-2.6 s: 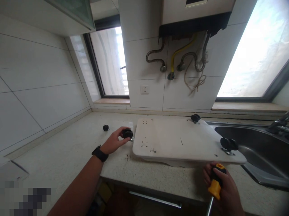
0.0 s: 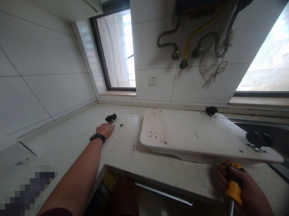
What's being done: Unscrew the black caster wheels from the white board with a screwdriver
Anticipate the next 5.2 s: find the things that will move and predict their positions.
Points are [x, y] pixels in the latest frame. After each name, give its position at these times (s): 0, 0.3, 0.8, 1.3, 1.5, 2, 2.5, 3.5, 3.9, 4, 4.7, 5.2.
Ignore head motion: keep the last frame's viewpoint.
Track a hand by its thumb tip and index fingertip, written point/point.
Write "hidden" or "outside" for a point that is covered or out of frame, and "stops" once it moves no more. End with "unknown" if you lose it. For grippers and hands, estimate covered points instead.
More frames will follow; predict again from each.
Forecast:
yellow and black screwdriver: [234, 191] [232, 190] [232, 194] [235, 197] [234, 198] [238, 201] [238, 200] [239, 203] [243, 208] [250, 214] outside outside
white board: [194, 133] [194, 133] [194, 133] [198, 134] [198, 134] [198, 134] [204, 137] [201, 137] [201, 138] [202, 138] [207, 149] [206, 155]
left hand: [114, 126]/[114, 124] [114, 125]/[113, 124] [138, 123]/[139, 122] [164, 148]/[157, 132] [167, 153]/[160, 134] [140, 138]/[133, 139] [152, 140]/[150, 136] [217, 160]/[232, 151] [206, 158]/[224, 152] [203, 159]/[221, 154] [195, 174]/[204, 167] [188, 176]/[196, 171]
right hand: [225, 168]/[227, 164] [225, 166]/[226, 164] [227, 166]/[227, 165] [231, 169]/[230, 167] [231, 170]/[230, 167] [233, 172]/[231, 169] [234, 172]/[232, 170] [234, 174]/[234, 173] [238, 177]/[237, 175] [248, 184]/[245, 180] outside outside/[278, 195]

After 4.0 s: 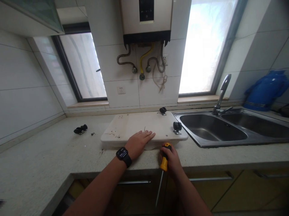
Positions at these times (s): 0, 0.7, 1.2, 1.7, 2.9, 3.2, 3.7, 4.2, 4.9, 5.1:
yellow and black screwdriver: [164, 164] [207, 175] [187, 182] [184, 184] [147, 167] [158, 153] [135, 106] [131, 109] [129, 114] [128, 114]
white board: [143, 127] [140, 132] [138, 135] [138, 137] [143, 122] [142, 120] [139, 119] stops
black caster wheel: [177, 127] [177, 127] [177, 127] [177, 127] [177, 127] [177, 127] [138, 135] [135, 131] [132, 128] [131, 128]
left hand: [146, 141]/[155, 135] [138, 151]/[143, 145] [133, 153]/[138, 149] [139, 153]/[139, 140] [129, 124]/[131, 120] [131, 129]/[137, 124] [132, 134]/[136, 126] [131, 132]/[133, 125] [127, 127]/[133, 125] [127, 126]/[131, 124]
right hand: [163, 147]/[165, 146] [205, 156]/[207, 155] [180, 150]/[178, 149] [172, 153]/[174, 151] [139, 147]/[142, 146] [151, 137]/[151, 136] [136, 99]/[136, 90] [132, 104]/[132, 96] [128, 109]/[127, 101] [126, 109]/[126, 102]

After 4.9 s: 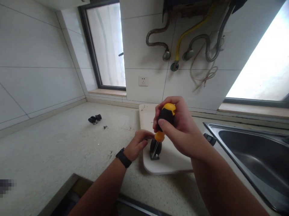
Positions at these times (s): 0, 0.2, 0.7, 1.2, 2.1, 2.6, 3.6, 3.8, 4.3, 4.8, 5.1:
yellow and black screwdriver: [160, 134] [159, 135] [159, 133] [158, 131] [156, 132] [158, 131] [155, 131] [155, 130] [156, 130] [159, 131] [159, 130]
left hand: [148, 141]/[154, 136] [146, 139]/[152, 134] [138, 131]/[144, 128] [154, 140]/[159, 134] [164, 141]/[157, 135] [163, 137]/[162, 133] [159, 142]/[159, 144] [159, 142]/[157, 144] [151, 139]/[150, 134] [139, 151]/[141, 144] [139, 152]/[142, 145]
right hand: [159, 121]/[162, 107] [157, 123]/[158, 109] [149, 125]/[159, 108] [154, 120]/[155, 101] [154, 123]/[152, 102] [152, 120]/[155, 103] [155, 121]/[154, 99] [153, 121]/[153, 99] [154, 124]/[154, 98] [155, 122]/[157, 102] [153, 122]/[154, 100]

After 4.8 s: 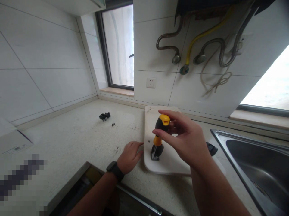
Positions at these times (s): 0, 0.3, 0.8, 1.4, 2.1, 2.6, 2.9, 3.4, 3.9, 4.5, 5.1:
right hand: [155, 131]/[159, 113] [154, 131]/[156, 112] [158, 131]/[160, 111] [155, 134]/[157, 106] [154, 135]/[156, 111] [153, 130]/[155, 110] [154, 133]/[159, 113] [153, 132]/[159, 108] [151, 131]/[155, 110] [151, 134]/[154, 112] [155, 133]/[158, 106]

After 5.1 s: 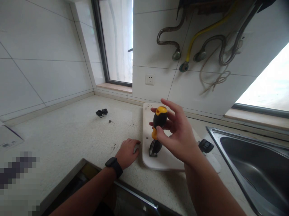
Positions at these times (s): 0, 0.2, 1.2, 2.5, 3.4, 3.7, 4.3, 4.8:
right hand: [155, 130]/[159, 102] [150, 128]/[158, 106] [157, 128]/[160, 102] [154, 127]/[161, 101] [154, 128]/[162, 101] [155, 129]/[161, 103] [157, 130]/[160, 102] [161, 125]/[169, 100]

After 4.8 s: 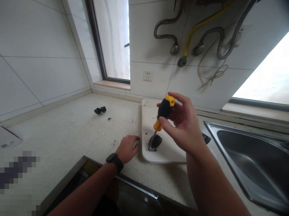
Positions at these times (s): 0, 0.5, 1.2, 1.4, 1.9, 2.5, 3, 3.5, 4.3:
yellow and black screwdriver: [159, 124] [185, 151] [185, 183] [184, 186] [185, 192] [190, 188] [186, 185] [185, 184] [193, 192]
small metal screw: [148, 150] [147, 157] [148, 173] [147, 179] [143, 188] hidden hidden hidden hidden
left hand: [137, 144]/[140, 140] [136, 145]/[140, 142] [142, 183]/[145, 174] [147, 187]/[147, 180] [142, 186]/[140, 183] [104, 123]/[105, 122] [106, 121]/[106, 117] [106, 120]/[107, 117] [141, 171]/[151, 159]
right hand: [159, 119]/[167, 94] [196, 148]/[207, 146] [198, 186]/[207, 187] [197, 189]/[209, 190] [199, 199]/[213, 198] [203, 191]/[220, 192] [196, 186]/[215, 187] [194, 183]/[214, 185] [205, 192]/[220, 187]

